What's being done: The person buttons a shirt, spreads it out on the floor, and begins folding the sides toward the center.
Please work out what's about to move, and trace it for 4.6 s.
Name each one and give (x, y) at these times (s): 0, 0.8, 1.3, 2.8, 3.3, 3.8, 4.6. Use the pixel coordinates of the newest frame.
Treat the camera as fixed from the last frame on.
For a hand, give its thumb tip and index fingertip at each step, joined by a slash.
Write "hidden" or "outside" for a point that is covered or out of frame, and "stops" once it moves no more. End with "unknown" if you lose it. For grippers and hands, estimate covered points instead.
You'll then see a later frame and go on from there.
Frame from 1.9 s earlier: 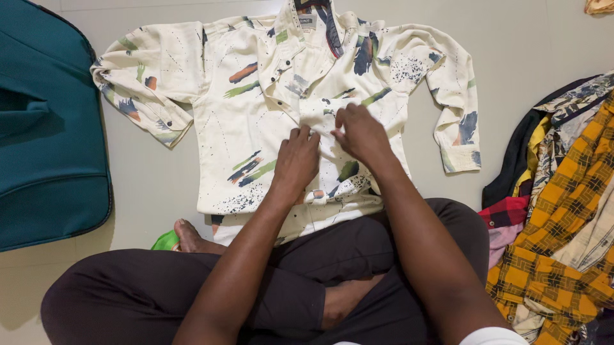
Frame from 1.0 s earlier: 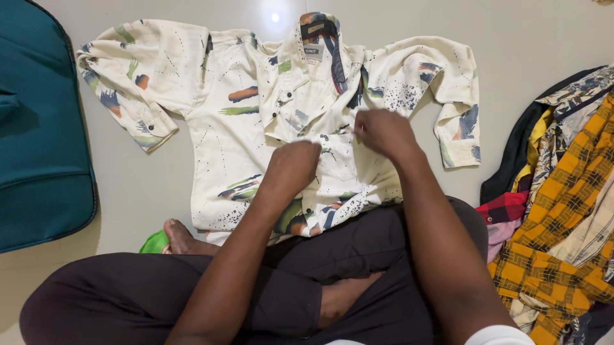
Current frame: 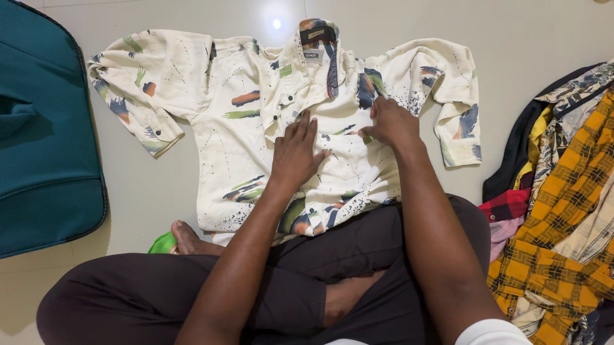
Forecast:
right hand: (363, 135)/(376, 117) (340, 132)/(334, 100) (342, 131)/(335, 100) (336, 131)/(334, 102) stops

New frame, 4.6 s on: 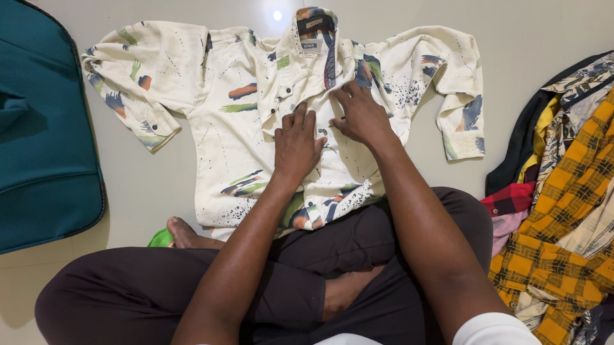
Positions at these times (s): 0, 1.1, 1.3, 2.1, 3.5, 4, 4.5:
left hand: (324, 143)/(311, 112) (324, 142)/(311, 112) (324, 142)/(311, 111) (276, 116)/(272, 101) (280, 107)/(273, 102) (287, 136)/(283, 134) (288, 127)/(286, 127)
right hand: (333, 124)/(333, 95) (332, 125)/(333, 95) (332, 124)/(333, 95) (311, 116)/(309, 105) (298, 124)/(299, 111) (294, 151)/(294, 133) (297, 156)/(295, 133)

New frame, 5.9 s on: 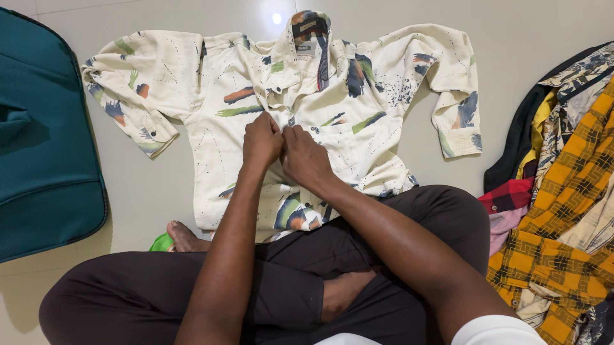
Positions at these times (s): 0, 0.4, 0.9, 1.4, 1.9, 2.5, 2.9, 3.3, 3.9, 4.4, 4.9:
left hand: (278, 132)/(274, 132) (277, 134)/(274, 125) (279, 136)/(277, 132) (285, 124)/(279, 125) (277, 127)/(271, 123) (276, 133)/(277, 129) (271, 133)/(271, 131) (274, 131)/(277, 129) (277, 126)/(280, 124) (284, 126)/(276, 118) (290, 122)/(286, 129)
right hand: (285, 148)/(287, 137) (283, 146)/(288, 128) (284, 137)/(291, 129) (286, 131)/(290, 124) (292, 135)/(293, 128) (290, 157)/(282, 134) (288, 156)/(281, 134) (295, 153)/(285, 130) (302, 125)/(292, 118) (290, 126)/(293, 123) (292, 126)/(294, 124)

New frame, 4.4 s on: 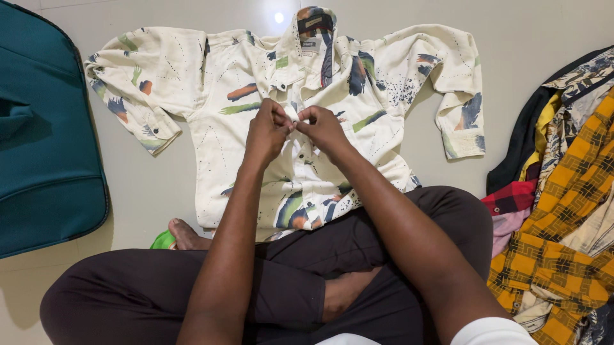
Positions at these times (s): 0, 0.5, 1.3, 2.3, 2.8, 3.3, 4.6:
left hand: (290, 125)/(282, 117) (295, 121)/(291, 128) (293, 125)/(292, 120) stops

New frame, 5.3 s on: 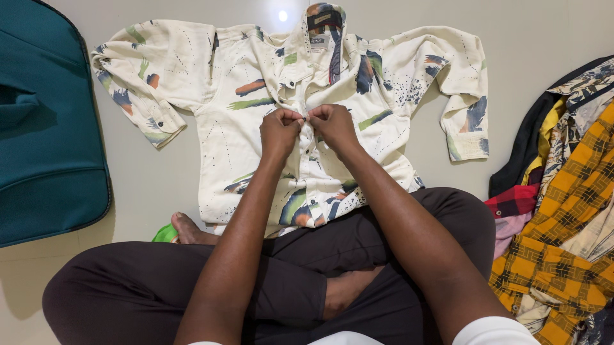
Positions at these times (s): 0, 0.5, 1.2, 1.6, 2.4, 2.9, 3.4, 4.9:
left hand: (301, 121)/(300, 119) (302, 120)/(299, 118) (298, 117)/(298, 116) (302, 116)/(299, 117) (295, 116)/(286, 108) (284, 120)/(279, 94) (295, 135)/(286, 119) (299, 129)/(299, 129)
right hand: (309, 119)/(309, 120) (311, 115)/(308, 118) (306, 120)/(306, 117) (306, 120)/(307, 117) (304, 123)/(304, 117) (312, 144)/(320, 129) (315, 151)/(328, 141) (303, 135)/(317, 127)

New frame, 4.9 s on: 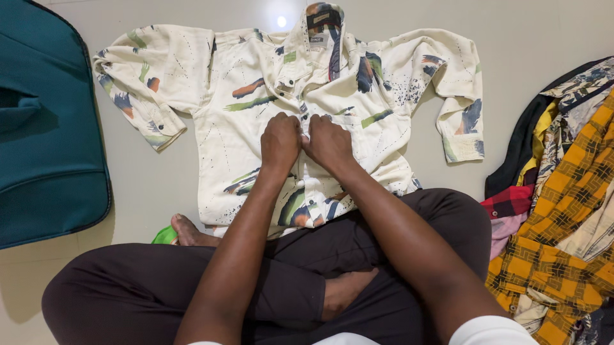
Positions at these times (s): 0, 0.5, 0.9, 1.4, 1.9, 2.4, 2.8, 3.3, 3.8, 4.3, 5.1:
cream shirt with paint-stroke print: (301, 122) (303, 122) (302, 121) (302, 121) (303, 121) (303, 127) (300, 141) (303, 137) (307, 134) (303, 134) (300, 133)
left hand: (297, 130)/(297, 130) (305, 128)/(300, 126) (302, 121)/(300, 121) (300, 121)/(301, 119) (309, 139)/(295, 134) (302, 155)/(289, 149) (299, 168)/(295, 166) (293, 65)/(295, 57) (291, 110)/(286, 102) (293, 111)/(288, 105) (280, 103)/(290, 105)
right hand: (301, 136)/(315, 128) (306, 131)/(317, 132) (308, 127)/(316, 129) (306, 127)/(313, 129) (318, 140)/(328, 129) (308, 151)/(319, 139) (319, 168)/(326, 162) (348, 105)/(355, 105) (334, 96)/(347, 86) (330, 82)/(335, 75) (304, 120)/(311, 109)

